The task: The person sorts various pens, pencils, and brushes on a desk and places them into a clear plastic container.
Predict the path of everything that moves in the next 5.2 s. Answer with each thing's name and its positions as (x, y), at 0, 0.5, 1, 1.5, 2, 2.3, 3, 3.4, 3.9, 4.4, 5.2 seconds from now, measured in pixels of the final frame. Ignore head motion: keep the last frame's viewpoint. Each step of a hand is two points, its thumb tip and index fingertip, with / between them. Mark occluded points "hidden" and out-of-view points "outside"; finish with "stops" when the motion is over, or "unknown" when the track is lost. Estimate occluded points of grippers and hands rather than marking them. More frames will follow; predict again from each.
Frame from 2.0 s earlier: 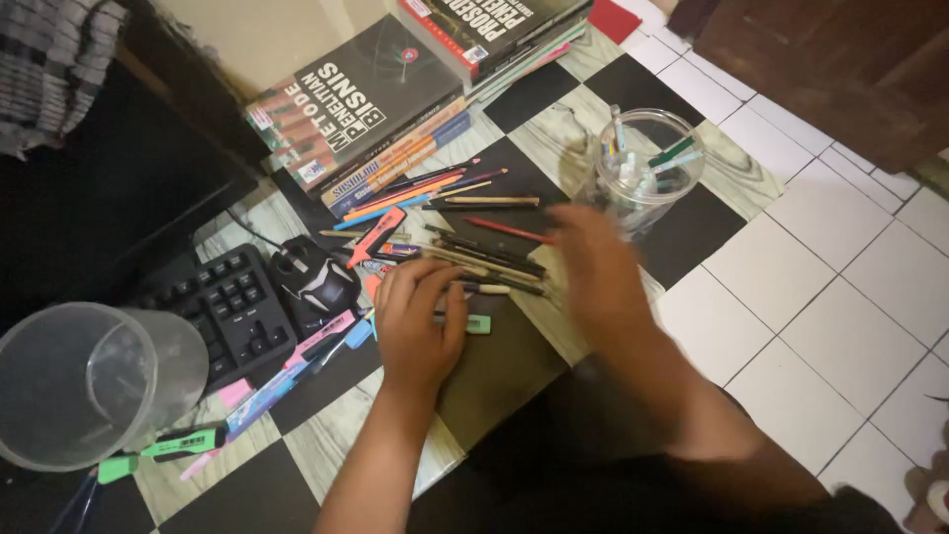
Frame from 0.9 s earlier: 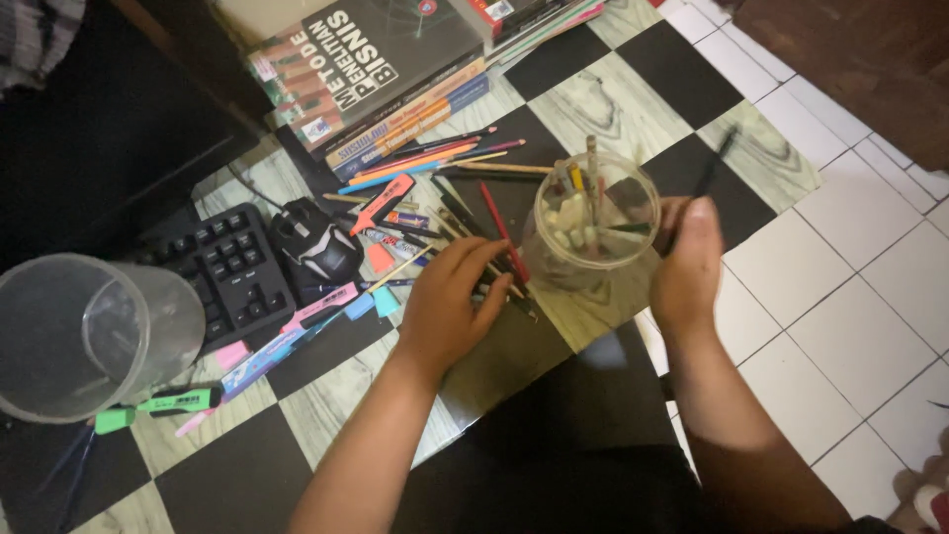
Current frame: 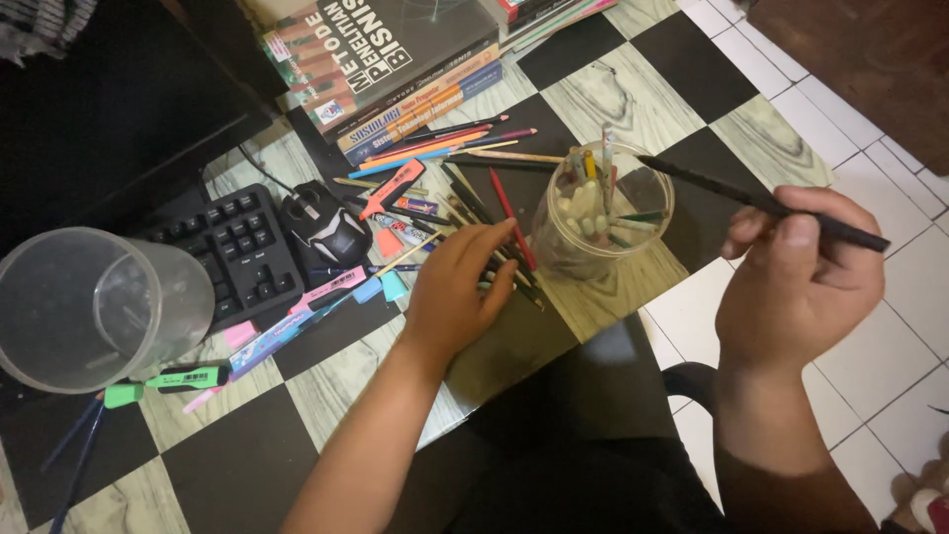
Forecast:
black pencil: (762, 203) (747, 207) (691, 229) (630, 224) (616, 240) stops
left hand: (512, 267)/(509, 223) (512, 269)/(510, 225) (512, 269)/(509, 226) (508, 268)/(507, 225) (502, 267)/(501, 224) (488, 254)/(484, 218) (479, 264)/(486, 244) (479, 262)/(484, 245) (459, 243)/(452, 211) (482, 267)/(463, 209) (479, 259)/(476, 228)
right hand: (797, 219)/(782, 210) (824, 230)/(769, 228) (727, 207)/(689, 223) (625, 220)/(617, 223) (639, 208)/(630, 210) (629, 232)/(621, 236) (562, 330)/(556, 330) (527, 317)/(535, 307) (541, 313)/(549, 310) (536, 309)/(530, 318) (534, 326)/(517, 317)

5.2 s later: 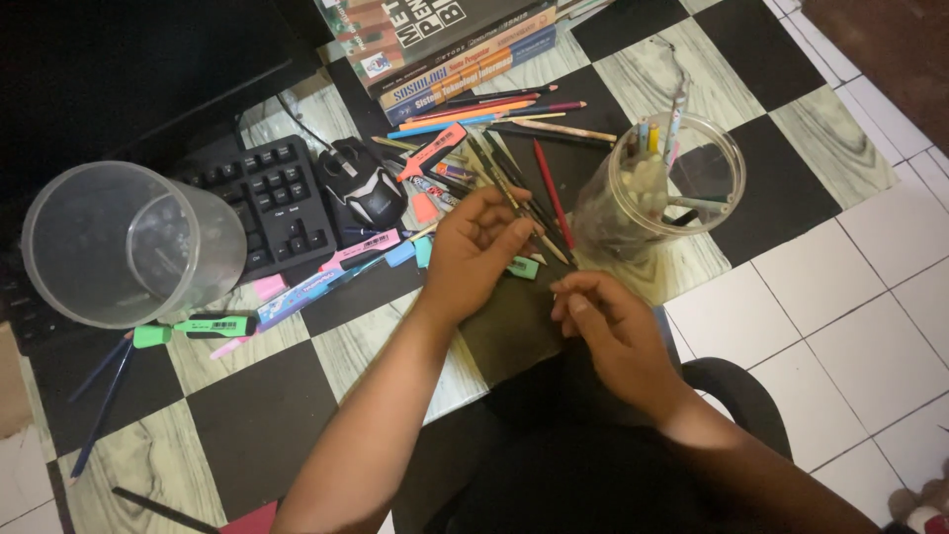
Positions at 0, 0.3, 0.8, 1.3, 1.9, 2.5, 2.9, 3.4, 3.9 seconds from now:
dark green and bare wood pencil: (522, 220) (521, 219) (521, 229) (522, 230) (883, 242) (762, 183) (743, 167) (700, 179) (690, 181)
left hand: (525, 227)/(525, 195) (526, 230)/(528, 196) (521, 242)/(540, 203) (523, 244)/(541, 204) (541, 246)/(560, 224) (539, 240)/(559, 221) stops
right hand: (574, 302)/(557, 291) (571, 298)/(562, 293) (556, 322)/(554, 310) (569, 314)/(556, 311) (722, 252)/(755, 223) (706, 199)/(701, 191) (717, 181)/(781, 123) (685, 204)/(730, 149) (692, 205)/(683, 199)

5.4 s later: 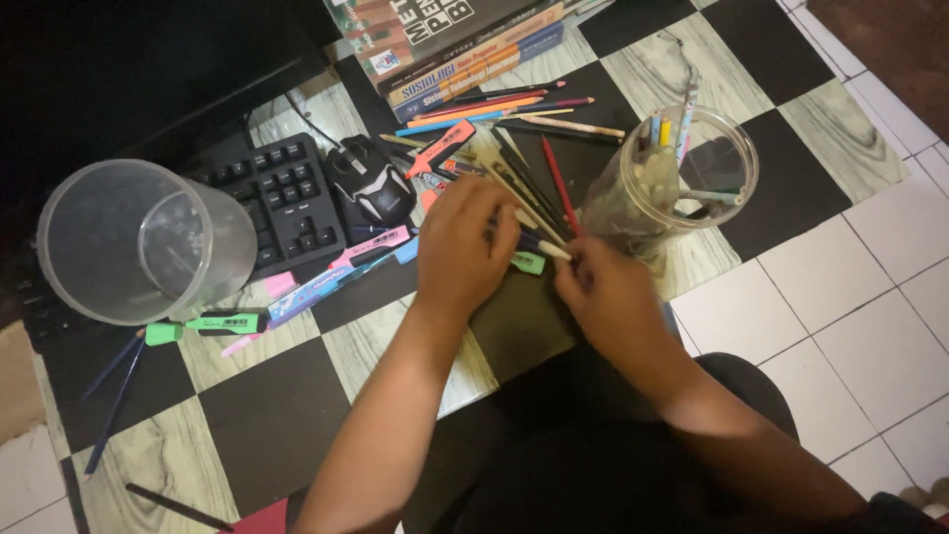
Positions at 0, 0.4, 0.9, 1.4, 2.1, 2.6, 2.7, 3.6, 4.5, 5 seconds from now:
blue and white pen: (526, 237) (538, 213) (526, 214) (548, 241) (794, 162) (726, 177) (701, 184) stops
beige and dark pencil pair: hidden hidden hidden hidden (541, 211) (541, 211) (541, 211) (527, 214) (545, 247) (542, 240)
left hand: (511, 205)/(508, 204) (459, 185)/(465, 195) (475, 191)/(466, 149) (550, 238)/(517, 167) (518, 215)/(519, 234) (524, 221)/(519, 238) (524, 221)/(519, 238) (518, 227)/(522, 202) (516, 235)/(525, 200) (510, 224)/(522, 187)
right hand: (558, 268)/(568, 255) (585, 262)/(597, 258) (585, 269)/(599, 260) (560, 282)/(561, 261) (753, 189)/(879, 139) (701, 200)/(804, 142) (706, 200)/(780, 150) (547, 268)/(545, 229) (558, 282)/(576, 282) (549, 283)/(569, 289)

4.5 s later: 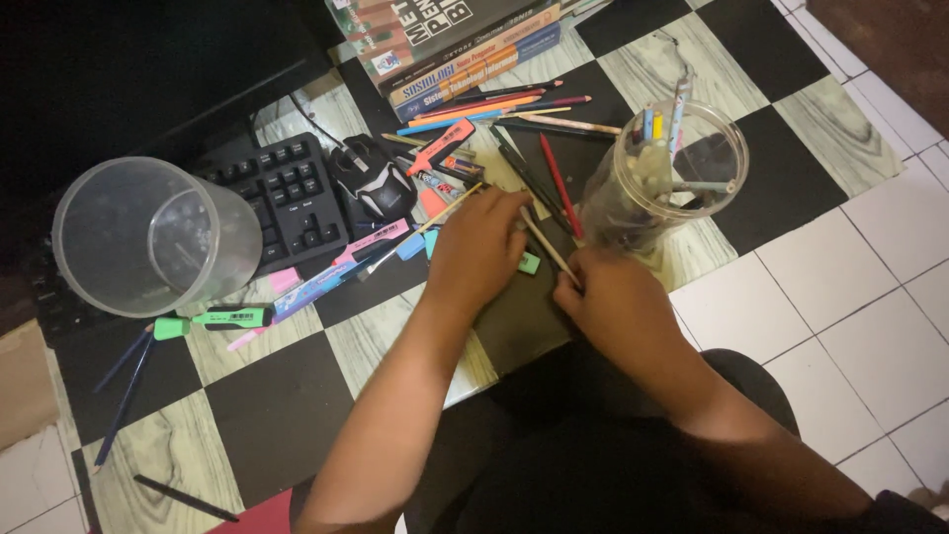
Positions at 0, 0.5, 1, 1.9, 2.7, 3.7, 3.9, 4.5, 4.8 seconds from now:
beige and dark pencil pair: (546, 245) (543, 238) (534, 205) (520, 199) (576, 260) (725, 159) (725, 167) (696, 148) (701, 153)
left hand: (517, 233)/(527, 199) (512, 222)/(524, 186) (528, 210)/(549, 199) (536, 224)/(539, 201) (576, 282)/(589, 248) (612, 287)/(637, 221) (606, 286)/(628, 215) stops
right hand: (559, 280)/(577, 280) (550, 281)/(570, 287) (556, 279)/(549, 283) (576, 262)/(567, 247) (590, 269)/(593, 261) (719, 169)/(728, 157) (736, 174)/(744, 153) (700, 144)/(732, 76) (692, 146)/(699, 96)

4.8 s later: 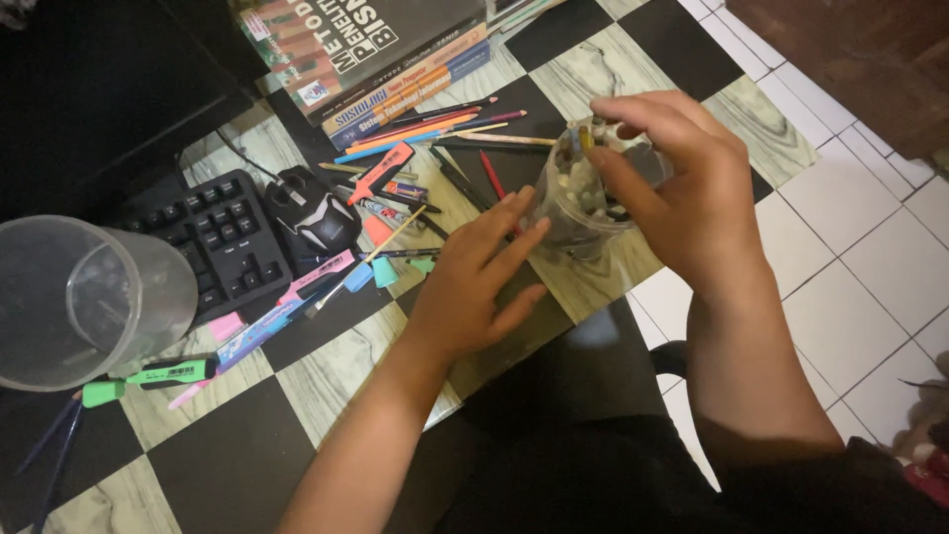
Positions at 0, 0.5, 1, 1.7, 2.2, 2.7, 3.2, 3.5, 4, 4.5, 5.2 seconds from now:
beige and dark pencil pair: (605, 160) (715, 126) (630, 197) hidden hidden hidden hidden hidden hidden hidden hidden
black pencil: hidden hidden hidden (436, 191) (453, 212) (458, 208) (429, 203) (416, 198) (405, 197) (488, 225) (615, 255)
left hand: (538, 293)/(546, 222) (536, 292)/(542, 222) (531, 284)/(533, 220) (457, 253)/(455, 241) (447, 258)/(445, 249) (443, 254)/(439, 248) (450, 231)/(457, 225) (431, 220)/(452, 220) (420, 214)/(443, 214) (476, 266)/(490, 261) (515, 291)/(528, 282)
right hand: (598, 154)/(594, 107) (782, 88)/(819, 76) (681, 153)/(674, 156) (476, 260)/(474, 211) (465, 265)/(473, 241) (463, 274)/(490, 269) (473, 264)/(470, 280) (488, 260)/(469, 285) (502, 258)/(472, 285) (514, 270)/(518, 243) (642, 244)/(652, 242)

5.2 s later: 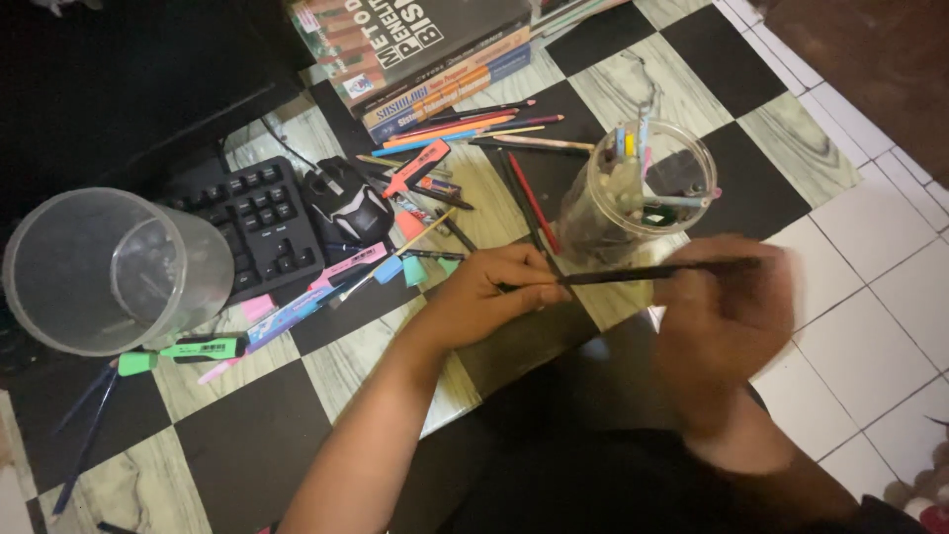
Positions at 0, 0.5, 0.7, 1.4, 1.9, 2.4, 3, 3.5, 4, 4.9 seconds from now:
black pencil: (660, 271) (720, 193) (686, 196) (658, 200) hidden hidden hidden hidden hidden hidden
red pen: (534, 202) (534, 202) (534, 202) (534, 202) (508, 193) (497, 250) (497, 242) (503, 249) (524, 250) (532, 341)
dark green pencil: (525, 212) (525, 212) (525, 212) (525, 212) (494, 188) (487, 253) (478, 231) (481, 210) (451, 209) (495, 250)
left hand: (550, 299)/(564, 291) (557, 300)/(568, 293) (554, 300)/(565, 293) (526, 255)/(533, 250) (476, 223)/(473, 218) (475, 221)/(474, 218) (430, 231)/(429, 222) (492, 246)/(484, 217) (456, 224)/(460, 206) (425, 222)/(503, 203)
right hand: (690, 262)/(700, 261) (730, 190)/(770, 191) (684, 196)/(738, 160) (570, 308)/(568, 292) (491, 260)/(504, 214) (513, 291)/(520, 283) (515, 280)/(529, 271) (514, 274)/(525, 268) (538, 273)/(528, 259) (533, 317)/(523, 355)

